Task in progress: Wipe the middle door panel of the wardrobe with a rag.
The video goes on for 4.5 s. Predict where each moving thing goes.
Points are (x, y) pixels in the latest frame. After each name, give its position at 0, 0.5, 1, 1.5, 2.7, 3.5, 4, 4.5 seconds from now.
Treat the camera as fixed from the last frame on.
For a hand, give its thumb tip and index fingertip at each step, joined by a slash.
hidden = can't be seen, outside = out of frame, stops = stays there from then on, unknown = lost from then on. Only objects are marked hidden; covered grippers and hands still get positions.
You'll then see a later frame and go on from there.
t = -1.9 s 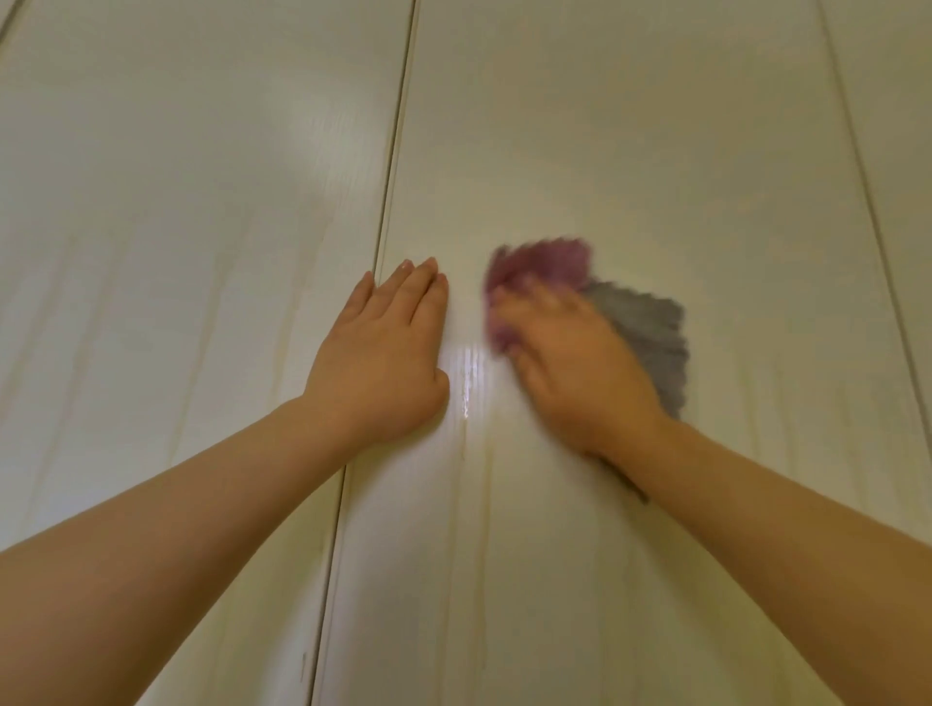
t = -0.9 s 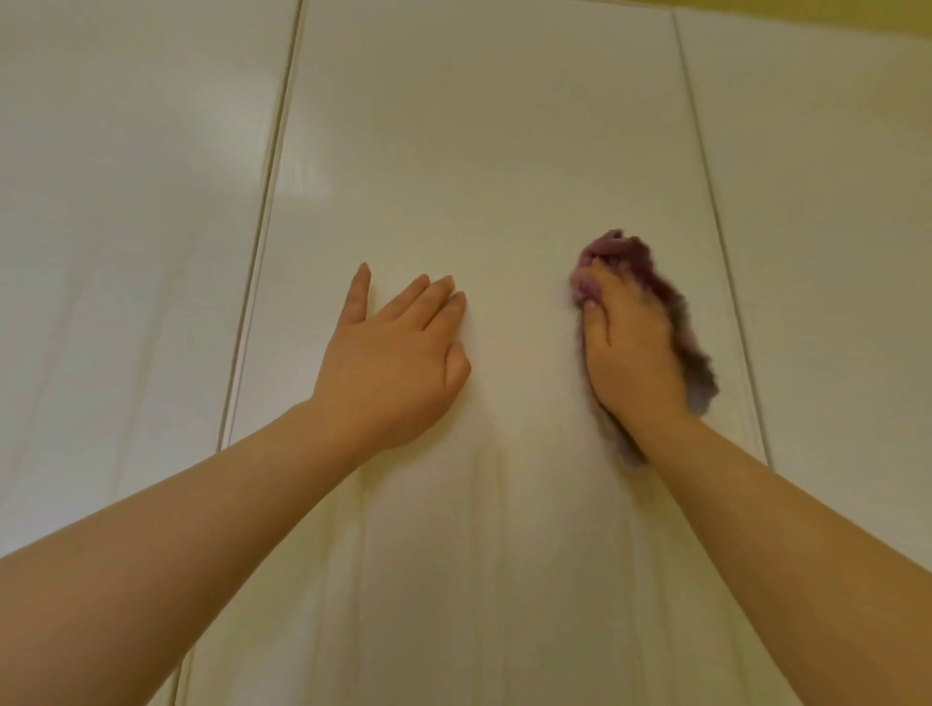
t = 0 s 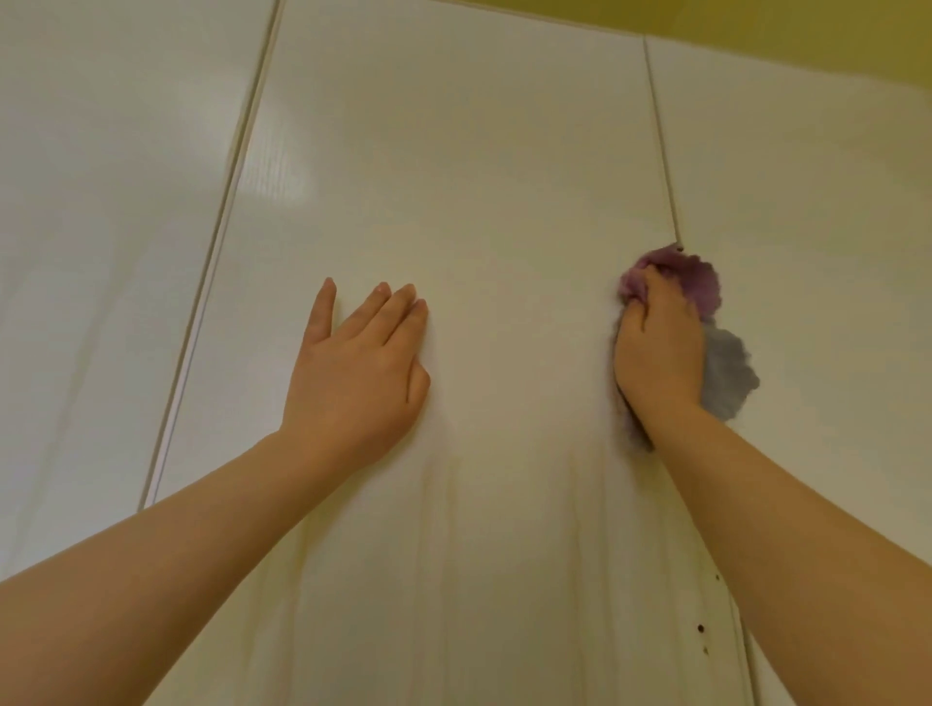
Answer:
purple and gray rag: (681, 335) (707, 363) (707, 402) (712, 474) (666, 409) (631, 523) (562, 537) (528, 479)
left hand: (410, 351)/(400, 322) (415, 345)/(405, 309) (415, 335)/(419, 276) (441, 389)/(449, 340) (441, 381)/(431, 341) (401, 422)/(396, 356) (351, 494)/(352, 414) (382, 511)/(368, 438)
right hand: (639, 299)/(628, 282) (648, 330)/(624, 303) (645, 377)/(622, 347) (666, 431)/(635, 394) (624, 377)/(594, 355) (580, 492)/(560, 444) (510, 510)/(486, 462) (474, 457)/(457, 413)

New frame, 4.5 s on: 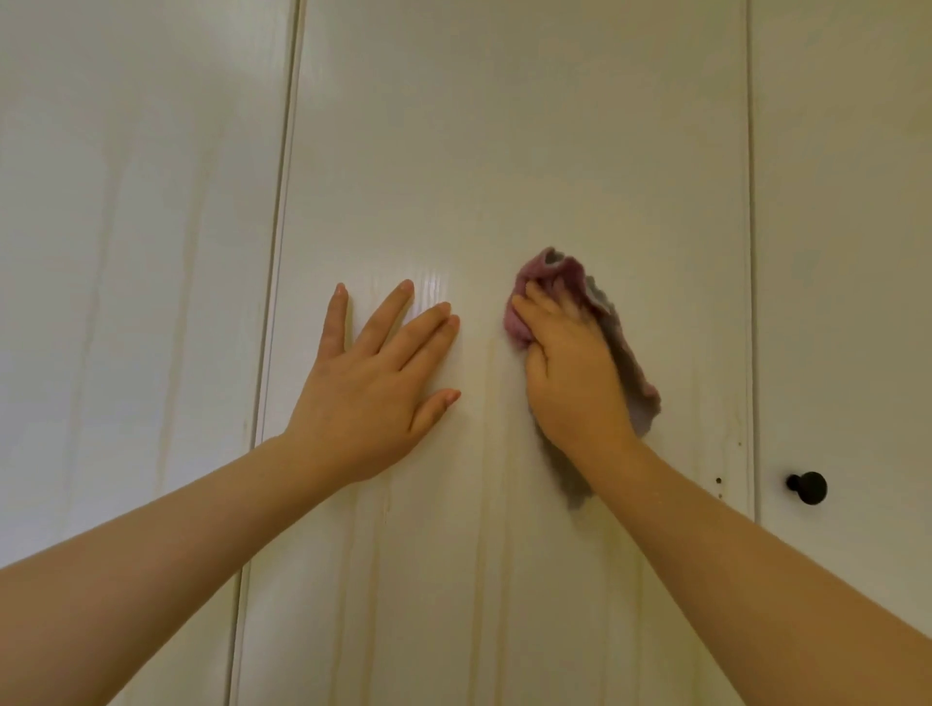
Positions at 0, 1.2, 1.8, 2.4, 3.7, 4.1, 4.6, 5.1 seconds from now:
purple and gray rag: (580, 357) (466, 378) (443, 289) (399, 327) (506, 402) (585, 434) (677, 422) (747, 521)
left hand: (458, 375)/(436, 319) (288, 378)/(273, 323) (278, 370)/(270, 327) (267, 369)/(271, 327) (326, 404)/(345, 332) (405, 417)/(426, 361) (528, 424)/(522, 375) (597, 448)/(592, 395)
right hand: (533, 336)/(514, 300) (409, 402)/(379, 370) (377, 287)/(353, 274) (345, 342)/(336, 332) (456, 397)/(432, 387) (534, 418)/(509, 393) (624, 413)/(604, 368) (702, 502)/(672, 446)

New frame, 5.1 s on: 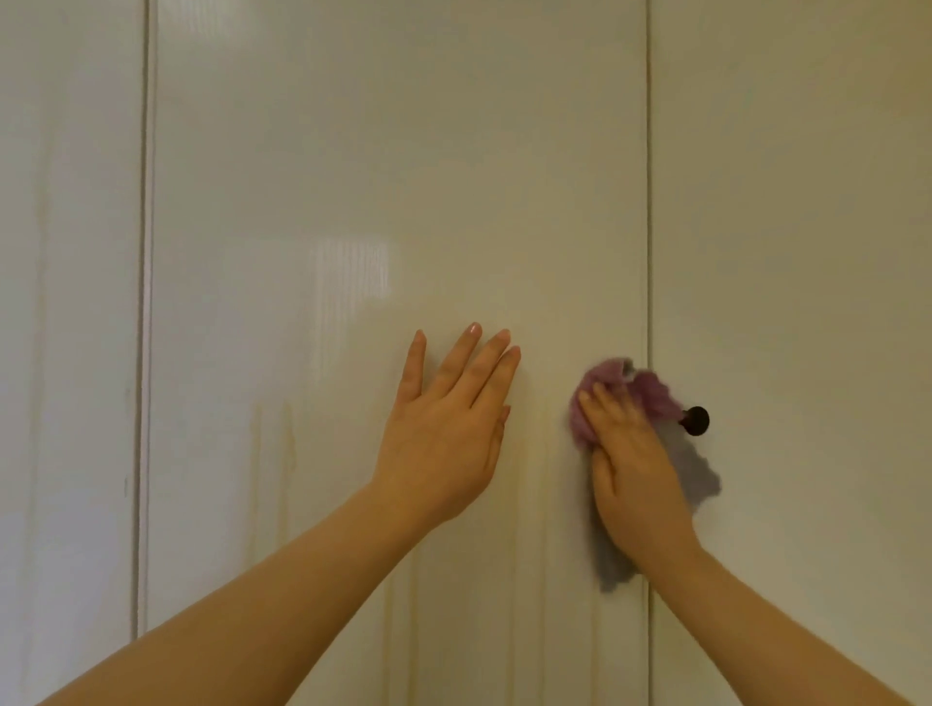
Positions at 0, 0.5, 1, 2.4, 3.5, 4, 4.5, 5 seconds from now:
purple and gray rag: (638, 454) (641, 454) (647, 427) (542, 438) (485, 379) (464, 423) (453, 471) (430, 356)
left hand: (498, 396)/(497, 346) (536, 387)/(523, 346) (533, 390)/(524, 349) (454, 434)/(450, 380) (361, 421)/(355, 365) (359, 422)/(359, 370) (325, 431)/(327, 365) (217, 436)/(188, 375)
right hand: (599, 440)/(577, 392) (624, 428)/(600, 382) (621, 412)/(602, 362) (516, 421)/(502, 381) (455, 366)/(446, 324) (416, 403)/(407, 371) (401, 462)/(377, 434) (375, 339)/(360, 313)

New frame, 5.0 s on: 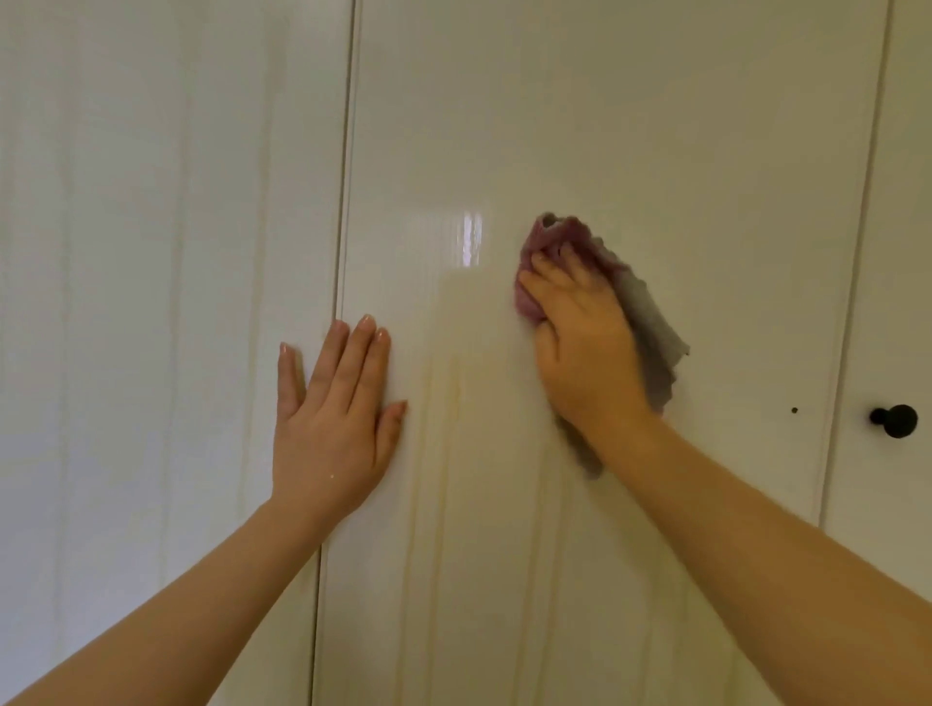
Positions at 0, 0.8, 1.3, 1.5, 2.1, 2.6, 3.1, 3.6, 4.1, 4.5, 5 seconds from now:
purple and gray rag: (599, 323) (479, 380) (577, 345) (518, 387) (540, 398) (687, 366) (645, 471) (801, 471) (724, 530) (653, 479) (468, 500)
left hand: (396, 381)/(369, 324) (396, 395)/(373, 334) (394, 400)/(368, 338) (393, 400)/(370, 341) (386, 406)/(368, 344) (492, 389)/(457, 324) (490, 398)/(455, 326) (588, 447)/(571, 377) (616, 470)/(609, 401) (513, 459)/(506, 393) (332, 509)/(328, 446)
right hand: (546, 301)/(525, 275) (418, 404)/(397, 392) (498, 343)/(481, 328) (463, 389)/(443, 382) (485, 410)/(456, 398) (620, 373)/(590, 338) (604, 476)/(566, 452) (732, 474)/(708, 418) (681, 512)/(654, 464) (600, 460)/(573, 427) (421, 499)/(389, 469)

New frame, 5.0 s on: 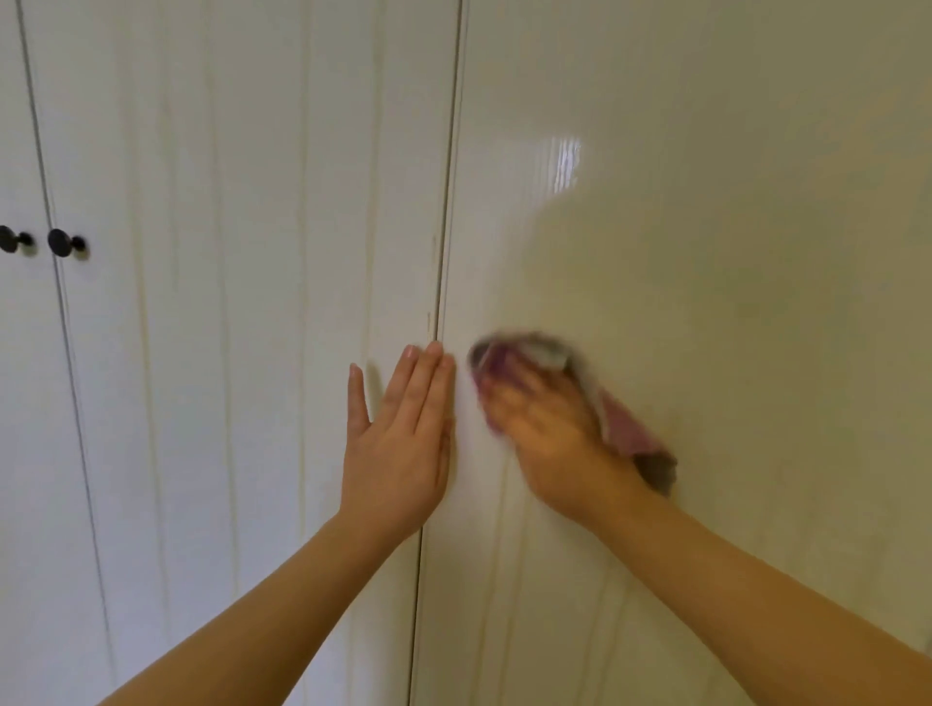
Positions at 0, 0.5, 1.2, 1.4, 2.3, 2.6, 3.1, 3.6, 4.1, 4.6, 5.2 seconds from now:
purple and gray rag: (568, 410) (558, 428) (548, 447) (540, 411) (497, 492) (504, 437) (489, 502) (537, 422) (544, 314) (595, 419) (553, 393)
left hand: (440, 404)/(436, 349) (414, 409)/(405, 347) (536, 450)/(550, 415) (583, 428)/(568, 373) (555, 510)/(548, 457) (563, 459)/(554, 401) (536, 533)/(539, 481) (585, 443)/(578, 380) (605, 328)/(611, 266) (657, 463)/(688, 416) (600, 390)/(623, 341)
right hand: (521, 405)/(490, 376) (500, 430)/(490, 382) (552, 411)/(530, 355) (580, 410)/(563, 354) (670, 429)/(698, 368) (670, 434)/(696, 370) (672, 434)/(699, 371) (741, 460)/(738, 397) (774, 479)/(792, 410) (773, 473)/(792, 407) (784, 491)/(801, 424)

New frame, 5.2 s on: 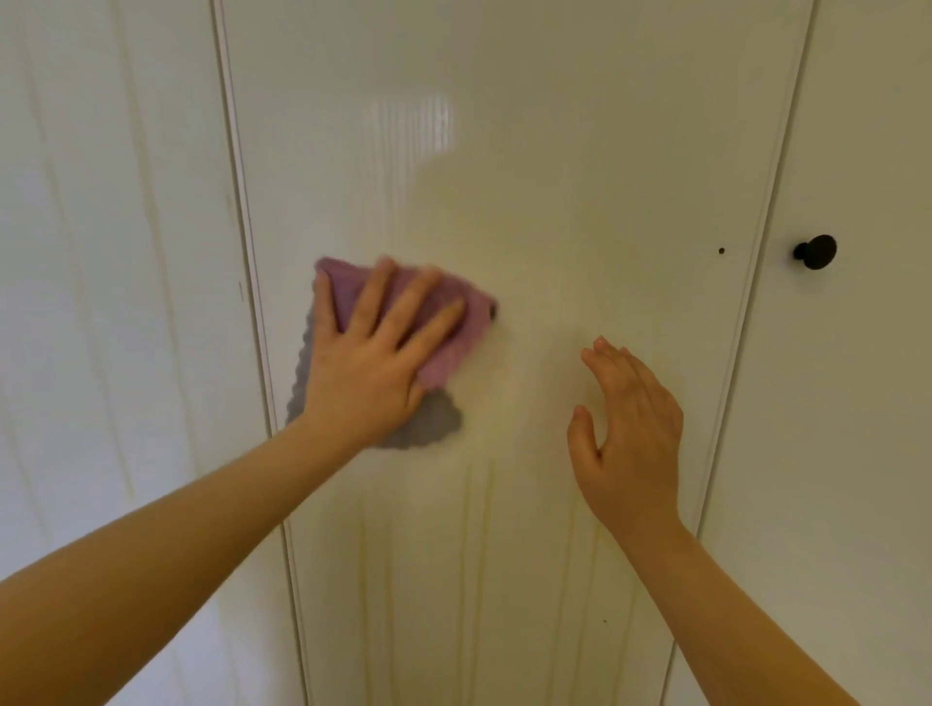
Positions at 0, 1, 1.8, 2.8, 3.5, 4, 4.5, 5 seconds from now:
purple and gray rag: (387, 349) (436, 448) (487, 436) (554, 369) (523, 378) (607, 441) (584, 332) (616, 479)
left hand: (433, 340)/(447, 290) (468, 448)/(481, 394) (523, 449)/(535, 386) (581, 351)/(602, 317) (562, 376)/(578, 348) (616, 456)/(647, 435) (617, 339)/(626, 314) (620, 488)/(642, 469)
right hand: (583, 402)/(590, 343) (599, 432)/(598, 369) (660, 431)/(659, 376) (693, 415)/(745, 363) (690, 420)/(743, 365) (692, 425)/(741, 367) (717, 430)/(742, 368) (708, 432)/(747, 370)

